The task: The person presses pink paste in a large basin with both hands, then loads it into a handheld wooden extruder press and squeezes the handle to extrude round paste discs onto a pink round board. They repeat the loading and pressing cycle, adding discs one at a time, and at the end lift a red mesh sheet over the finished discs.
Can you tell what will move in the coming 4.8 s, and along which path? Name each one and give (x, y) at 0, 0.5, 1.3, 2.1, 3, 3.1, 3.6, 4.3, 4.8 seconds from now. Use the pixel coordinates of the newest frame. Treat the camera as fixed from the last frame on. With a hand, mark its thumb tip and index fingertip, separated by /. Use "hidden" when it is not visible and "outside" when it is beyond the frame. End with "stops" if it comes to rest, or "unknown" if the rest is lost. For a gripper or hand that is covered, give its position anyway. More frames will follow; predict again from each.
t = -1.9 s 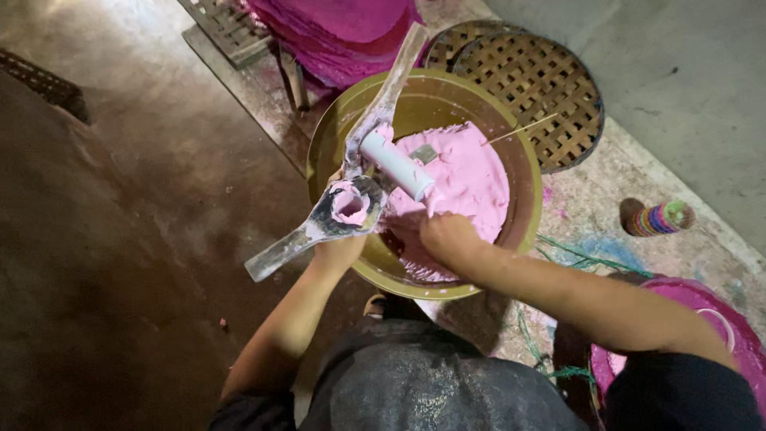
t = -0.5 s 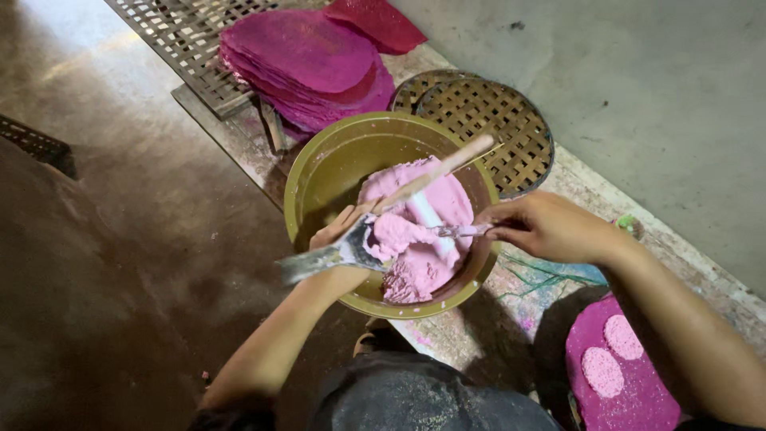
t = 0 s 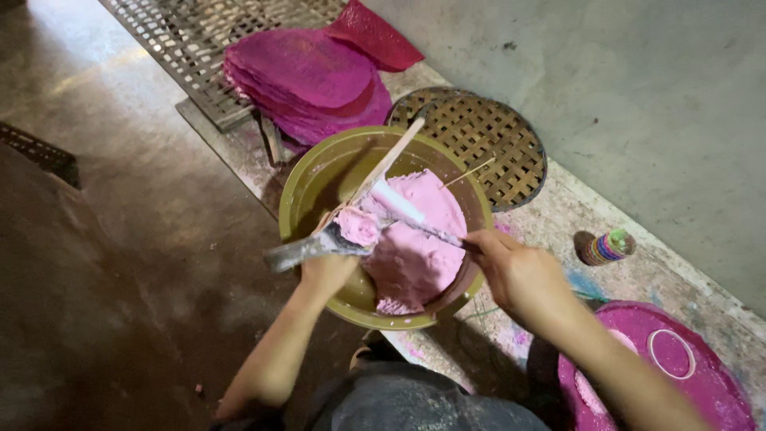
wooden press half with brass barrel: (345, 235) (380, 226) (371, 261) (357, 226) (347, 216) (421, 267) (532, 389) outside outside
wooden press half with white plunger: (373, 182) (396, 155) (416, 227) (388, 161) (390, 145) (488, 210) outside outside outside
flat wooden spatula stick: (429, 229) (452, 246) (413, 266) (388, 217) (387, 259) (387, 263) (387, 282) stops
round tray lined with pink mesh: (658, 371) (658, 371) (658, 371) (658, 371) (658, 371) (658, 371) (658, 371) (647, 413) (640, 398)
left hand: (375, 239)/(363, 210) (391, 227)/(381, 195) (390, 265)/(392, 244) (372, 223)/(358, 186) (380, 236)/(387, 224) (430, 294)/(449, 280) (523, 412)/(543, 394) (655, 341)/(652, 305) (566, 357)/(556, 326)
right hand: (470, 263)/(463, 240) (455, 266)/(447, 242) (454, 278)/(446, 260) (433, 271)/(418, 229) (446, 256)/(452, 209) (520, 245)/(501, 194) outside outside outside

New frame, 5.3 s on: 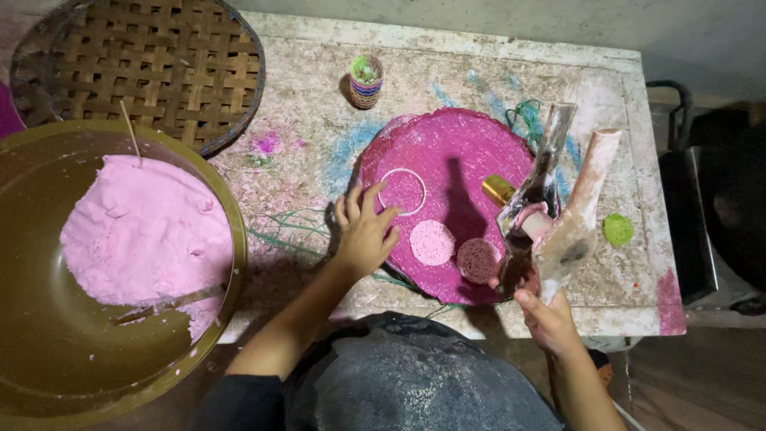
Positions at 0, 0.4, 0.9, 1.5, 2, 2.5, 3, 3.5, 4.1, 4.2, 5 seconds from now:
wooden press half with brass barrel: (522, 213) (442, 229) (418, 197) (413, 183) (413, 194) (410, 181) (508, 162) (539, 180) (445, 169) (441, 160) (418, 135)
wooden press half with white plunger: (569, 239) (491, 219) (444, 165) (437, 161) (432, 169) (430, 157) (551, 164) (582, 184) (469, 141) (459, 127) (434, 115)
white ring mold: (401, 192) (404, 208) (404, 208) (404, 208) (404, 208) (404, 208) (404, 203) (414, 172) (414, 159) stops
left hand: (395, 231)/(398, 212) (377, 170)/(412, 144) (336, 112)/(355, 114) (342, 105)/(355, 113) (337, 109)/(352, 118) (334, 96)/(354, 106) (411, 237)/(395, 169) (415, 204)/(399, 138) (360, 63)/(404, 74) (350, 61)/(390, 73) (343, 52)/(367, 72)
right hand: (520, 294)/(517, 254) (524, 261)/(473, 271) (479, 180)/(483, 234) (464, 177)/(478, 208) (459, 181)/(467, 214) (457, 175)/(461, 189) (556, 212)/(510, 196) (581, 234)/(531, 216) (501, 158)/(492, 198) (491, 144)/(492, 188) (460, 134)/(472, 144)

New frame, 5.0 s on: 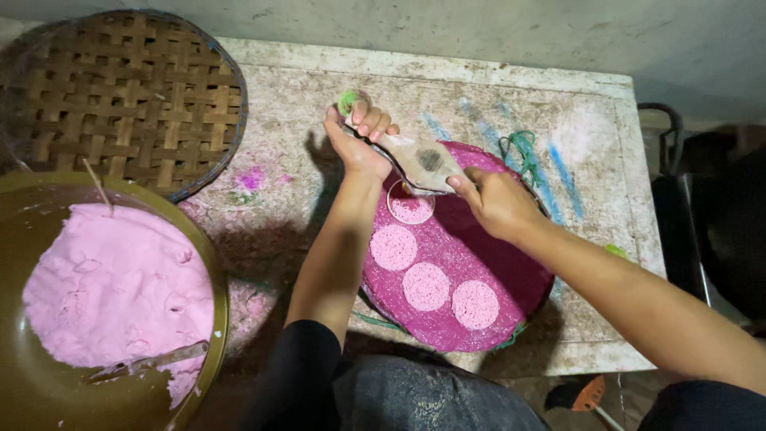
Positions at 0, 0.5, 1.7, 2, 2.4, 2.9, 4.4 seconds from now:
wooden press half with brass barrel: (409, 181) (441, 179) outside outside outside outside outside
wooden press half with white plunger: (426, 160) (465, 159) (165, 356) outside outside outside outside
flat wooden spatula stick: (150, 362) (150, 362) (150, 362) (150, 362) (166, 354) (183, 345) (92, 305)
left hand: (328, 95)/(354, 117) (374, 98)/(399, 123) outside (23, 424)/(18, 416) outside outside outside
right hand: (453, 180)/(465, 185) (495, 175)/(502, 179) (176, 287)/(147, 289) (104, 340)/(68, 330) (162, 328)/(157, 310) (236, 322)/(193, 337) (128, 333)/(86, 310)

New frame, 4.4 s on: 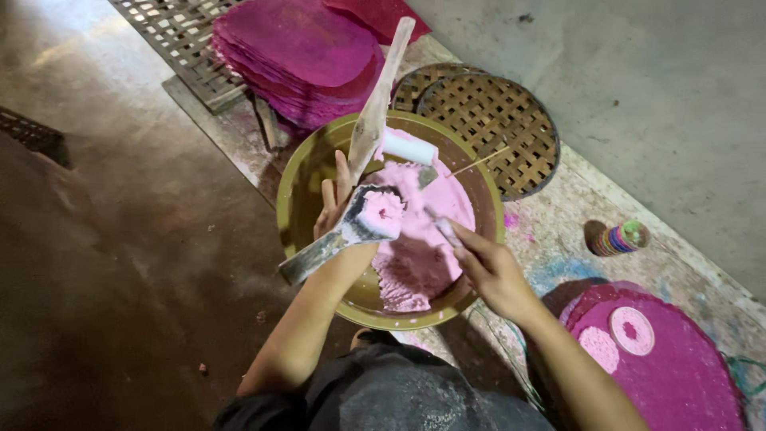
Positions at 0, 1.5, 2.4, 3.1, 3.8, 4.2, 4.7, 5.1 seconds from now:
wooden press half with brass barrel: (373, 215) (336, 216) (335, 206) (512, 384) outside outside (625, 417) (643, 356)
wooden press half with white plunger: (371, 132) (363, 155) (379, 129) outside outside outside outside (695, 369)
flat wooden spatula stick: (443, 227) (406, 213) hidden (400, 237) stops
round tray lined with pink mesh: (646, 365) (646, 365) (646, 365) (646, 365) (629, 395) (625, 406) (631, 406) (631, 406)
left hand: (375, 213)/(363, 186) (366, 217)/(357, 192) (370, 227)/(377, 216) (525, 396)/(531, 386) (622, 301)/(610, 280) (548, 329)/(555, 317) (644, 297)/(703, 312) (646, 253)/(670, 260)
right hand: (450, 259)/(441, 227) (452, 282)/(434, 219) (445, 245)/(453, 192) outside/(571, 411) outside outside outside (715, 415)/outside

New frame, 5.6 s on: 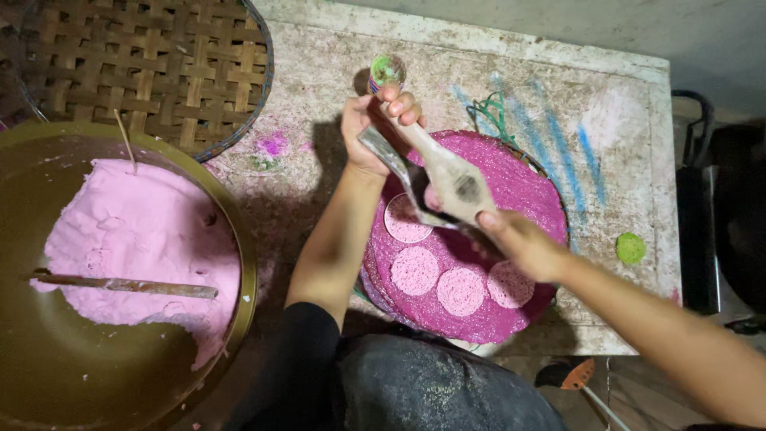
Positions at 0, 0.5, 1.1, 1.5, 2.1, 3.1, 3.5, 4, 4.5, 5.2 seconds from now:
wooden press half with brass barrel: (425, 199) (570, 244) (701, 312) (743, 319) (682, 268) (567, 240) (448, 257) (408, 222) (412, 205) (417, 214)
wooden press half with white plunger: (461, 188) (631, 297) (750, 380) outside (729, 324) (625, 272) (496, 232) (438, 199) (440, 187) (444, 190)
white ring mold: (408, 218) (408, 218) (430, 190) (466, 200) (437, 250) (416, 219) stops
round tray lined with pink mesh: (464, 236) (460, 236) (504, 191) (523, 167) (478, 222) stops
left hand: (365, 84)/(394, 89) (377, 192)/(393, 189) (375, 185)/(383, 164) (426, 219)/(417, 190) (417, 277)/(379, 250) (428, 238)/(396, 167) (358, 143)/(412, 131) (323, 120)/(345, 131) (330, 89)/(356, 108) (336, 89)/(365, 109)
right hand: (488, 218)/(472, 244) (624, 347)/(558, 275) (726, 417)/(651, 325) (752, 422)/(704, 339) (718, 367)/(641, 280) (621, 327)/(558, 267) (529, 247)/(496, 272) (471, 219)/(477, 253) (468, 212)/(466, 218) (471, 209)/(472, 234)

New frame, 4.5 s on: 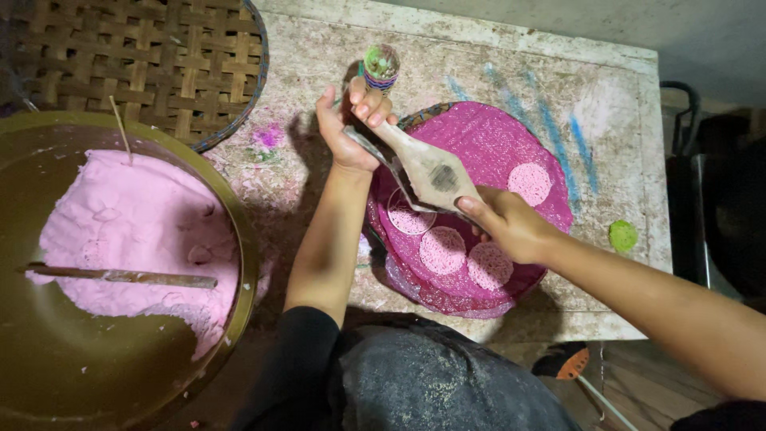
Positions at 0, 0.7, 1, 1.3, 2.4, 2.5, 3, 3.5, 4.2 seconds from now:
wooden press half with brass barrel: (409, 194) (414, 203) (404, 188) (476, 188) (536, 230) (509, 238) (479, 212) (489, 201) (537, 186)
wooden press half with white plunger: (437, 176) (441, 179) (434, 176) (515, 208) (576, 243) (548, 235) (503, 195) (514, 187) (586, 182)
white ring mold: (412, 211) (412, 211) (412, 211) (411, 210) (486, 218) (482, 219) (482, 219) (482, 219) (499, 225)
left hand: (326, 79)/(352, 97) (332, 78)/(361, 97) (328, 78)/(365, 87) (409, 225)/(389, 152) (510, 191)/(516, 149) (481, 131)/(533, 134) (416, 94)/(446, 126) (430, 84)/(457, 119) (556, 210)/(550, 204)
right hand: (464, 200)/(462, 208) (468, 198)/(468, 224) (456, 197)/(452, 189) (524, 254)/(490, 223) (588, 280)/(551, 277) (567, 264)/(537, 282) (534, 215)/(525, 240) (534, 210)/(540, 218) (618, 241)/(612, 227)

